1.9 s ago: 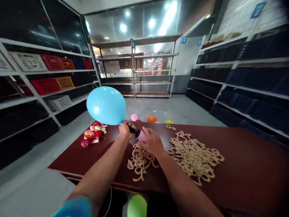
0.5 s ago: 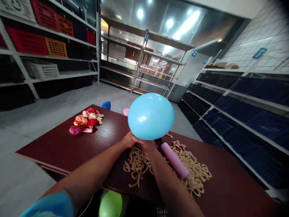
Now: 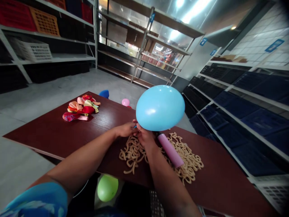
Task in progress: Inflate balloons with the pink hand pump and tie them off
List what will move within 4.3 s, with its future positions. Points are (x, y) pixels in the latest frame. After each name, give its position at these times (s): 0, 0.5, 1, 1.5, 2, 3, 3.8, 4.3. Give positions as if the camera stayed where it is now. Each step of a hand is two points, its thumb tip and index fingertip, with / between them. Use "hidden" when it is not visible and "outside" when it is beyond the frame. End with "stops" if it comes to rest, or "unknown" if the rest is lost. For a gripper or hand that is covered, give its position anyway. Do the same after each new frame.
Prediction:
light blue balloon: (160, 108) (167, 111) (160, 108) (132, 93) (143, 96) (136, 100) (147, 108) (149, 108)
left hand: (140, 132)/(138, 134) (140, 125)/(138, 130) (141, 126)/(137, 129) (131, 112)/(130, 116) (133, 115)/(133, 118) (133, 114)/(133, 118) (139, 123)/(137, 127) (137, 122)/(134, 126)
right hand: (137, 124)/(135, 121) (138, 124)/(136, 121) (139, 123)/(140, 124) (140, 127)/(142, 126) (139, 125)/(141, 126) stops

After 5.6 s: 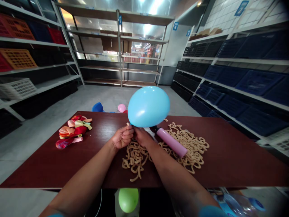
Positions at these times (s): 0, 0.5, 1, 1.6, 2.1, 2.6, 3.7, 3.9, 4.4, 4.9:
light blue balloon: (149, 107) (131, 105) (132, 108) (131, 109) (132, 106) (132, 109) (130, 109) (132, 109) (124, 113) (124, 111)
left hand: (130, 127)/(127, 129) (127, 124)/(127, 128) (130, 125)/(130, 131) (131, 127)/(131, 132) (134, 124)/(132, 129) (133, 126)/(132, 130) (133, 125)/(132, 129) (133, 124)/(132, 129) (136, 130)/(133, 135) (134, 128)/(131, 132)

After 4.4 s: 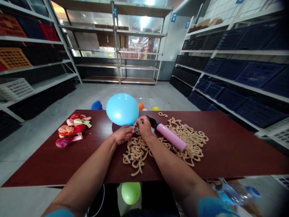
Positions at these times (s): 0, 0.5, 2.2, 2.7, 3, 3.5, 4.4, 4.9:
pink hand pump: (169, 135) (169, 135) (169, 135) (169, 135) (169, 135) (169, 135) (161, 132) (148, 136)
red balloon: (79, 128) (79, 128) (79, 124) (122, 122) (133, 120) (127, 122) (114, 122) (114, 122)
left hand: (136, 127)/(132, 132) (133, 124)/(131, 128) (83, 121)/(82, 122) (120, 116)/(122, 118) (119, 117)/(124, 119) (123, 117)/(137, 119) (122, 120)/(121, 117) (122, 119)/(120, 116)

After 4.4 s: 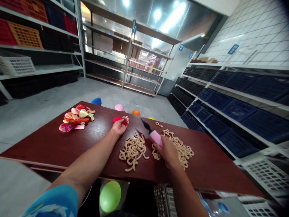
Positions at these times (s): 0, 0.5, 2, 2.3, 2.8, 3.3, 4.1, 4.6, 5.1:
pink hand pump: (157, 138) (145, 139) (137, 126) (139, 125) (139, 124) (138, 124) (139, 127) (140, 124) (135, 126)
red balloon: (117, 120) (117, 120) (111, 115) (111, 89) (107, 84) (116, 92) (116, 95) (98, 70) hidden
left hand: (124, 120)/(124, 117) (125, 119)/(124, 116) (114, 103)/(118, 111) (116, 89)/(117, 99) (113, 83)/(114, 92) (124, 94)/(123, 101) (128, 99)/(123, 106) (114, 80)/(114, 88) unknown
right hand: (156, 144)/(160, 137) (149, 146)/(150, 136) (136, 134)/(141, 126) (138, 133)/(142, 127) stops

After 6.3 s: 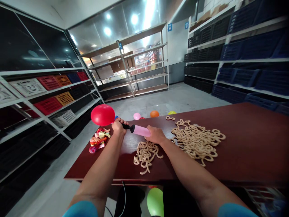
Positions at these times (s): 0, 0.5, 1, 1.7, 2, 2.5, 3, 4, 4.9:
red balloon: (103, 115) (86, 107) (97, 116) (103, 115) (90, 113) (90, 110) (75, 109) (71, 107) (75, 100)
left hand: (122, 119)/(119, 120) (107, 113)/(104, 114) (119, 117)/(116, 118) (123, 119)/(120, 120) (114, 115)/(111, 115) (115, 113)/(113, 114) (109, 109)/(106, 111) (107, 109)/(104, 110) (111, 109)/(108, 109)

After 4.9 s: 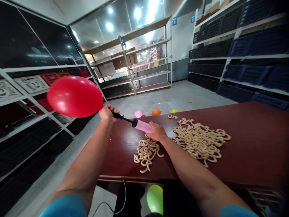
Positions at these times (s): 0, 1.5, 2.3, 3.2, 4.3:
red balloon: (75, 96) (100, 97) (76, 93) (64, 97) (82, 97)
left hand: (112, 106)/(109, 107) (125, 110)/(123, 111) (114, 106)/(112, 107) (108, 107)/(105, 108) (118, 110)/(116, 111)

